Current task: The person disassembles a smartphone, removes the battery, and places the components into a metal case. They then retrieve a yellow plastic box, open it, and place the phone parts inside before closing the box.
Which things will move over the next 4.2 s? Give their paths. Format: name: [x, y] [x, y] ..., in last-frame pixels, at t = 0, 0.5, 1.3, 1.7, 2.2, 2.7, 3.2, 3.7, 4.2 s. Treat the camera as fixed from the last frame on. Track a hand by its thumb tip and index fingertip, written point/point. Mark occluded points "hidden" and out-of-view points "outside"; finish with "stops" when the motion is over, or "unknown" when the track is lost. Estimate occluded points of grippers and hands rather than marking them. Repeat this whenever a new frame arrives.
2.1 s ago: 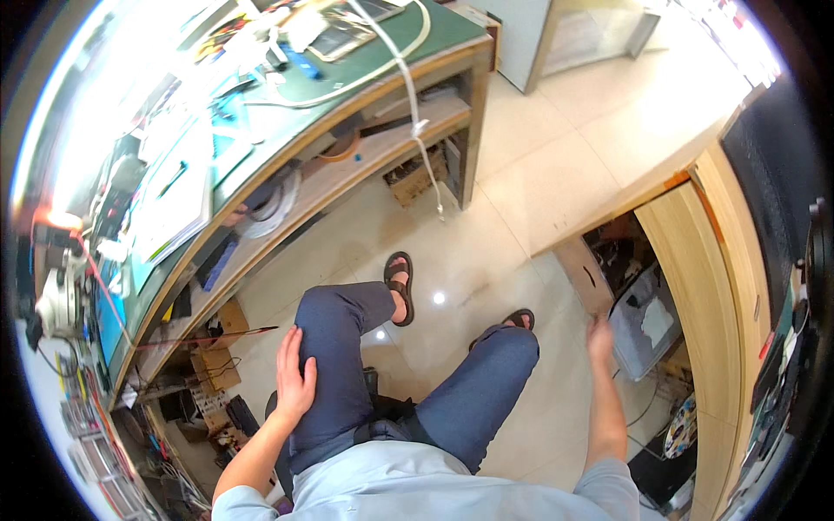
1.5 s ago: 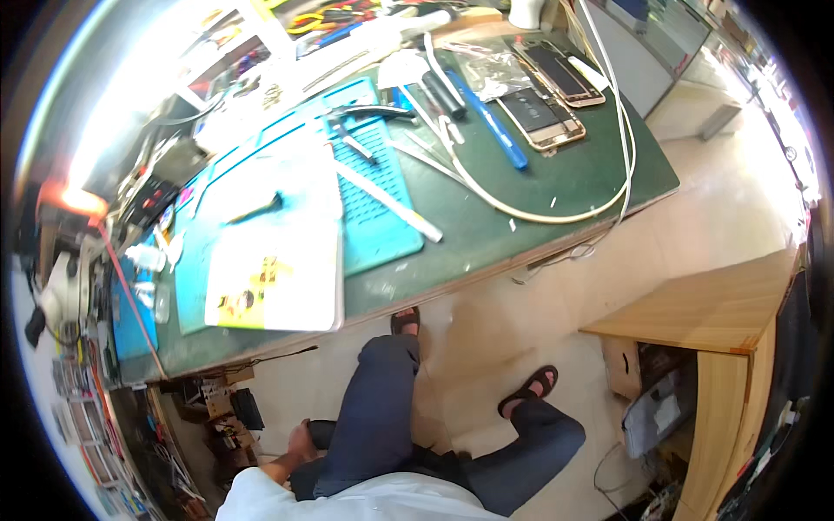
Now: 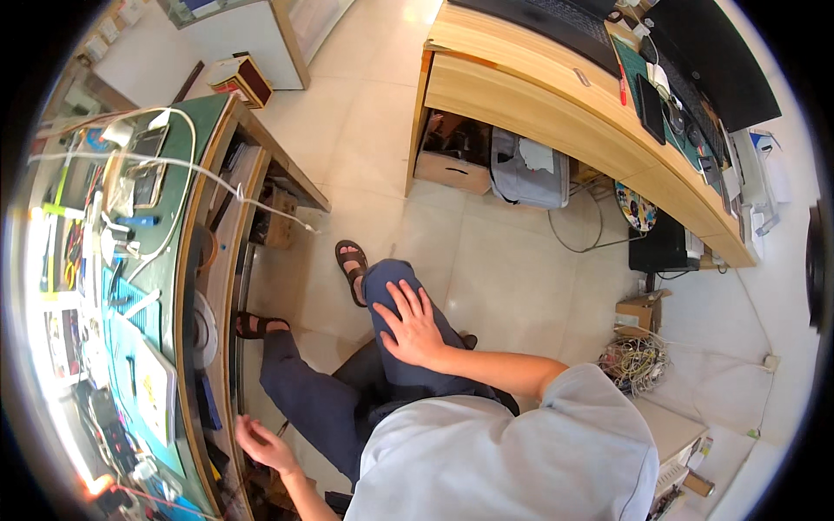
hinged metal case with printed lid: [154, 388] [154, 388] [154, 388] [165, 399] [164, 408] [164, 412] [163, 411] [160, 395] [177, 420]
left hand: [254, 428]/[240, 418] [293, 381]/[299, 378] [289, 393]/[287, 388] [194, 430]/[152, 417] [198, 438]/[151, 418] [192, 447]/[176, 442] [192, 446]/[166, 438] [197, 414]/[145, 377] [208, 449]/[157, 393]
right hand: [387, 336]/[380, 307] [404, 305]/[397, 280] [290, 326]/[267, 304] [201, 376]/[158, 361] [189, 385]/[157, 368] [189, 380]/[162, 372] [194, 375]/[157, 370] [201, 376]/[145, 341] [198, 414]/[202, 405]

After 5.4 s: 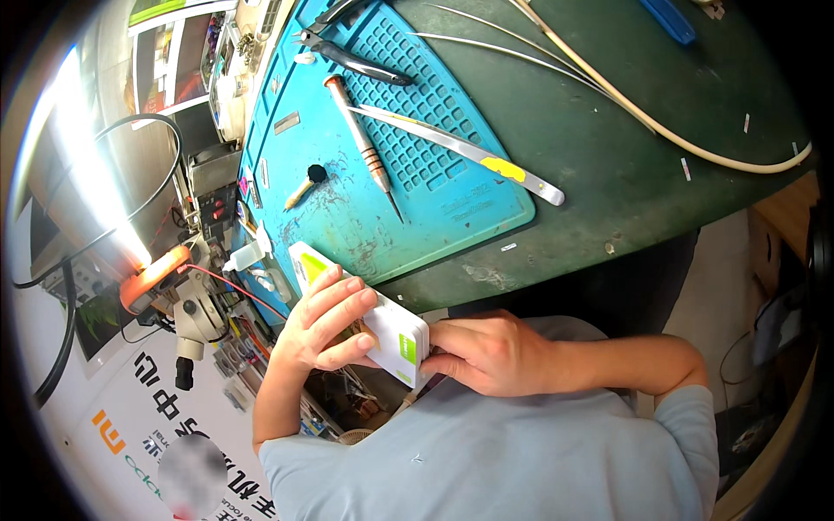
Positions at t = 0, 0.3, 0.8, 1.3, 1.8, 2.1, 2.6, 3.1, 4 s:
hinged metal case with printed lid: [365, 317] [369, 317] [368, 317] [374, 288] [369, 265] [374, 260] [334, 251] [309, 254] [300, 239]
left hand: [390, 357]/[373, 334] [391, 355]/[385, 304] [393, 346]/[400, 290] [402, 331]/[394, 272] [429, 315]/[401, 269] [407, 306]/[333, 268] [347, 285]/[262, 241] [276, 285]/[258, 282] [297, 308]/[273, 309]
right hand: [429, 370]/[423, 345] [429, 358]/[433, 343] [425, 353]/[426, 339] [419, 328]/[431, 331] [408, 313]/[433, 317] [419, 300]/[444, 284] [400, 279]/[395, 224] [260, 211]/[271, 172] [262, 235]/[232, 150]

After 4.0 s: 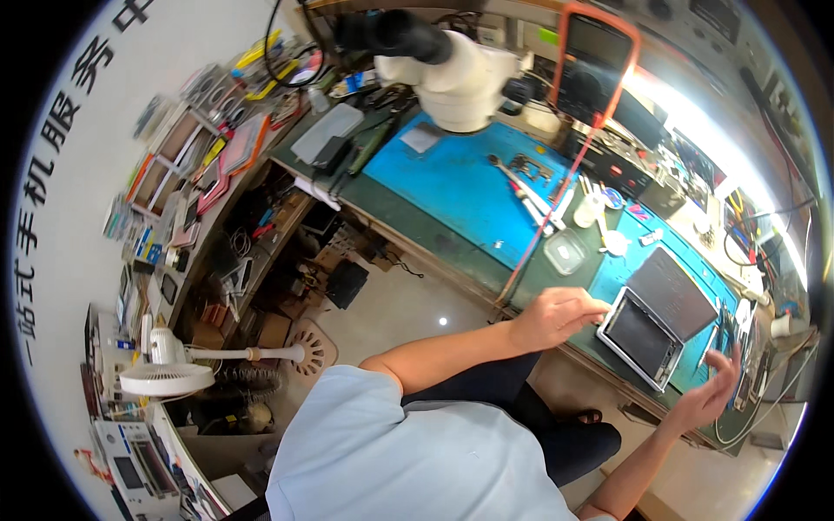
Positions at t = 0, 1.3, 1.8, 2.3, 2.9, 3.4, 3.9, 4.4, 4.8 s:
yellow plastic box: [258, 52] [258, 52] [265, 49] [213, 85] [524, 332] [568, 365] [600, 450] [620, 442] [684, 431]
left hand: [589, 310]/[606, 297] [262, 122]/[264, 118] [269, 44]/[280, 49] [219, 121]/[229, 115] [454, 299]/[462, 319] [481, 353]/[492, 346] [561, 415]/[579, 400] [599, 440]/[615, 425] [644, 409]/[648, 399]
right hand: [716, 360]/[728, 341] [485, 375]/[498, 353] [489, 376]/[501, 363] [479, 370]/[491, 358] [505, 377]/[508, 358] [578, 391]/[566, 374] [624, 444]/[608, 427] [629, 449]/[629, 429] [670, 445]/[681, 427]

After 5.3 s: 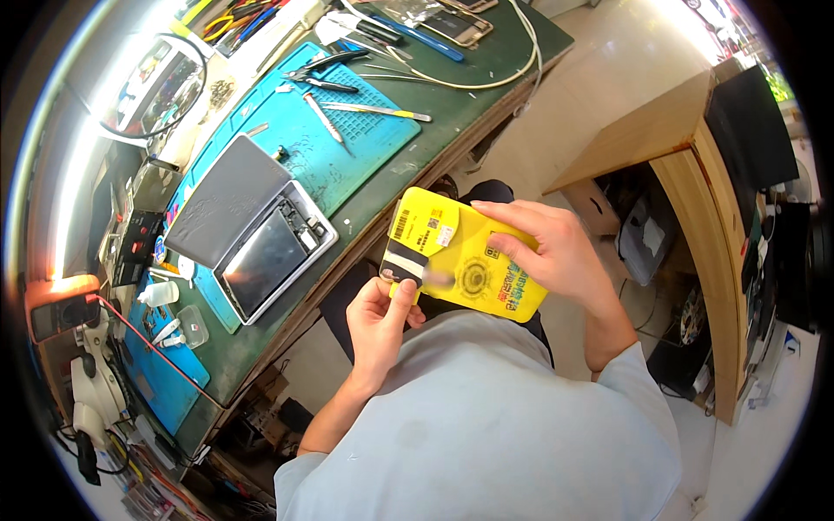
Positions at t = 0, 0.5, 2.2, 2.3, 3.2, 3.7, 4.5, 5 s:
hinged metal case with printed lid: [258, 237] [258, 237] [271, 226] [273, 224] [296, 177] [264, 169] stops
yellow plastic box: [465, 257] [459, 246] [223, 399] [222, 403] [216, 396] [218, 367] [208, 361] [259, 358]
left hand: [409, 286]/[408, 293] [459, 301]/[455, 312] [242, 426]/[237, 407] [240, 429]/[234, 410] [247, 415]/[246, 399] [271, 379]/[269, 355] [279, 374]/[285, 354] [295, 375]/[285, 355]
right hand: [499, 239]/[484, 203] [482, 223]/[477, 192] [296, 144]/[277, 121] [296, 142]/[277, 121] [304, 121]/[302, 115] [318, 273]/[271, 263] [295, 335]/[271, 323] [333, 297]/[320, 275]

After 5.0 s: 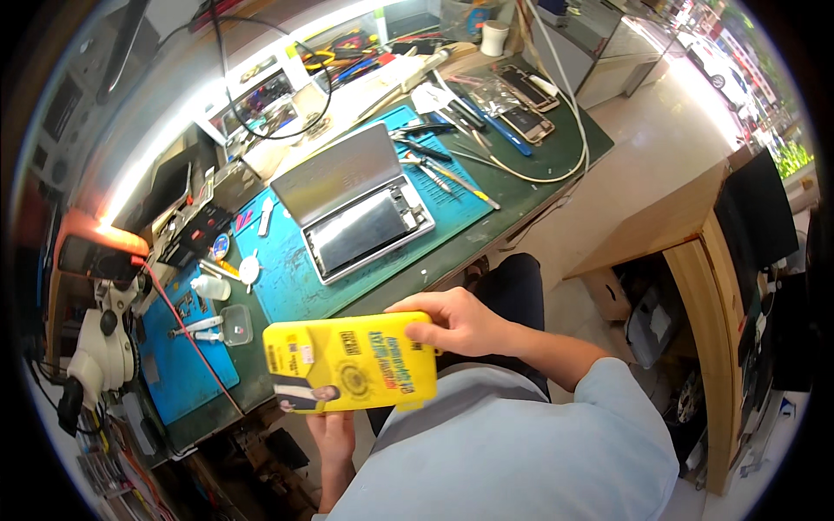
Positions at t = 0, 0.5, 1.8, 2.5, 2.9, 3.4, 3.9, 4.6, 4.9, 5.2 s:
yellow plastic box: [351, 362] [546, 171] [557, 133] [488, 172] [316, 369] [291, 351] [289, 340] [291, 333] stops
black phone screen assembly: [364, 231] [364, 231] [364, 231] [364, 231] [364, 231] [364, 231] [364, 231] [364, 231] [357, 231] [363, 202]
left hand: [333, 397]/[326, 377] [275, 334]/[292, 322] [261, 347]/[281, 342] [272, 343]/[261, 317] [323, 411]/[247, 355] [308, 396]/[232, 361] [223, 369]/[205, 349] stops
right hand: [403, 330]/[388, 311] [600, 205]/[583, 194] [545, 181]/[556, 161] [512, 265]/[515, 185] [397, 373]/[327, 374] [349, 353]/[293, 351] [317, 283]/[309, 258] [403, 187]/[406, 174] [402, 184]/[397, 179] [419, 155]/[411, 152]

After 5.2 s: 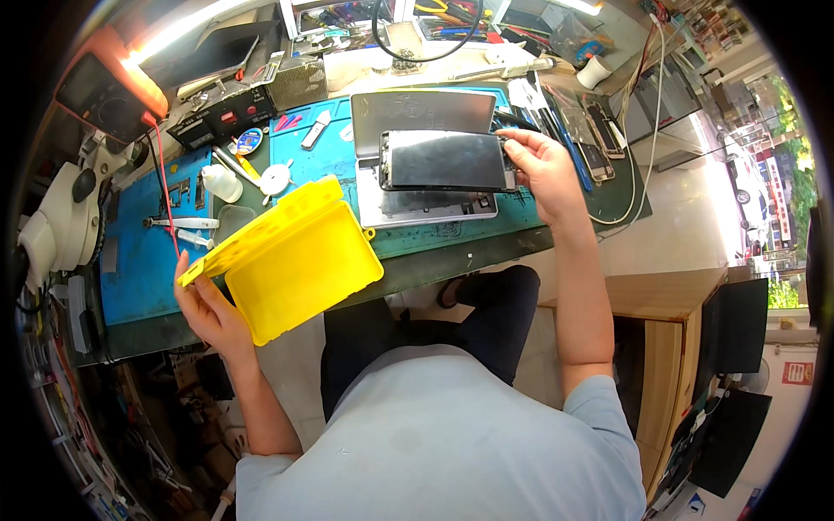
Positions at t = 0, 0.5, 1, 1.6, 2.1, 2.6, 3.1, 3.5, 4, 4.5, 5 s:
yellow plastic box: [292, 264] [271, 255] [281, 253] stops
black phone screen assembly: [446, 162] [383, 220] [538, 185] [539, 192] [525, 195] stops
silver metal shield plate: [424, 204] [424, 204] [424, 204] [424, 204] [424, 204] [421, 181] [551, 177] [533, 181] stops
small black phone speaker module: hidden hidden hidden hidden hidden hidden [450, 185] [450, 185] [452, 185] [339, 233] [352, 241]
right hand: [506, 143]/[496, 135] [453, 170]/[438, 163] [584, 197]/[577, 185] [581, 209]/[579, 202] [467, 189]/[483, 166] [457, 164]/[457, 160] [583, 185]/[580, 178] [536, 187]/[534, 174] [461, 190]/[451, 178] [342, 241]/[328, 213] [418, 183]/[421, 168]

